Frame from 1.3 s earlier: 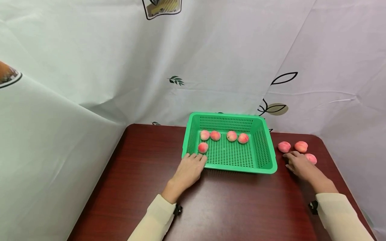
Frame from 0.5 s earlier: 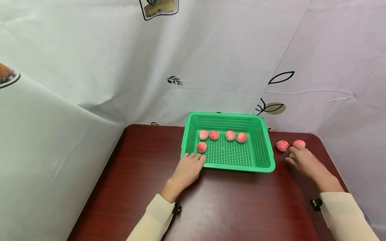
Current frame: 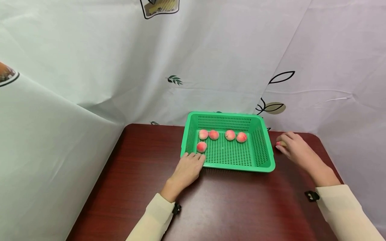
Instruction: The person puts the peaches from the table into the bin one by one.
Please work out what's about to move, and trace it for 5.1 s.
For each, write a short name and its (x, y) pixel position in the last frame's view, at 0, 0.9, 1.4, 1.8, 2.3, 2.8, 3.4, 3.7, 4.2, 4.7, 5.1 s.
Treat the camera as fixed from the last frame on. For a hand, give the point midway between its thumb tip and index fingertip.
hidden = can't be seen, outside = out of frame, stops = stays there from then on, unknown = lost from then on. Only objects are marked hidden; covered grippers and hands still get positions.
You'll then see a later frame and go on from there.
pale yellow-pink peach: (284, 143) (256, 135) (239, 137) (230, 137) (220, 139) (216, 141) (216, 143) (215, 145) stops
right hand: (277, 146) (246, 138) (234, 141) (225, 144) (216, 147) (212, 147) (212, 149) (211, 149) stops

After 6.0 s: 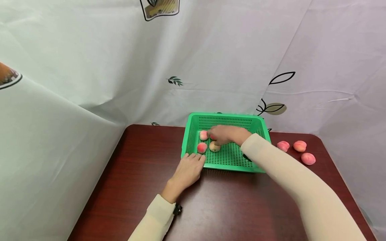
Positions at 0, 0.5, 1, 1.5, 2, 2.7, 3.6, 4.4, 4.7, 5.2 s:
pink peach: (283, 146) (283, 146) (283, 146) (283, 146) (283, 146) hidden (281, 147) (282, 147) (282, 144) (280, 135)
right hand: (210, 143) (210, 131) (233, 127) (254, 126) (272, 127) (273, 144) (275, 150) (276, 149) (276, 146) (273, 136)

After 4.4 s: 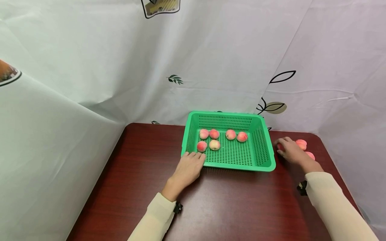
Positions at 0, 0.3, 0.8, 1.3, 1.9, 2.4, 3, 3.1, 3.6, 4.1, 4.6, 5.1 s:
pink peach: (282, 146) (282, 143) (280, 134) (266, 132) (252, 129) (241, 135) (232, 137) (232, 137) (230, 140) (228, 143) stops
right hand: (276, 148) (276, 145) (273, 135) (259, 133) (245, 132) (235, 140) (228, 144) (226, 144) (224, 145) (223, 148) stops

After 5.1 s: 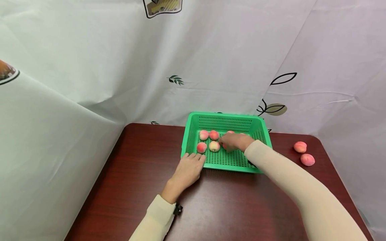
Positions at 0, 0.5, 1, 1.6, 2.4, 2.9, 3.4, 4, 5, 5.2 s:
right hand: (222, 150) (222, 150) (221, 149) (221, 144) (224, 133) (237, 139) (257, 140) (281, 145) (300, 158) (300, 159)

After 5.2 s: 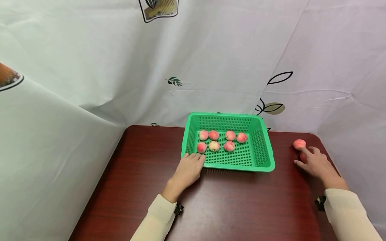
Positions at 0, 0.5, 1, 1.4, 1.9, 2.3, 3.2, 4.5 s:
pink peach: (305, 157) (305, 158) (305, 157) (306, 158) (308, 157) (303, 149) (274, 132) (246, 135)
right hand: (299, 157) (298, 158) (301, 159) (304, 160) (304, 159) (297, 150) (268, 132) (241, 141)

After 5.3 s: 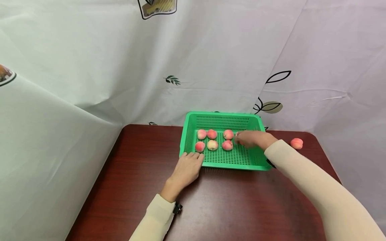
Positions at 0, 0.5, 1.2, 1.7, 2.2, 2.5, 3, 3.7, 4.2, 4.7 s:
right hand: (240, 146) (240, 148) (239, 149) (241, 149) (241, 148) (240, 149) (240, 147) (236, 137) (250, 126) (270, 125)

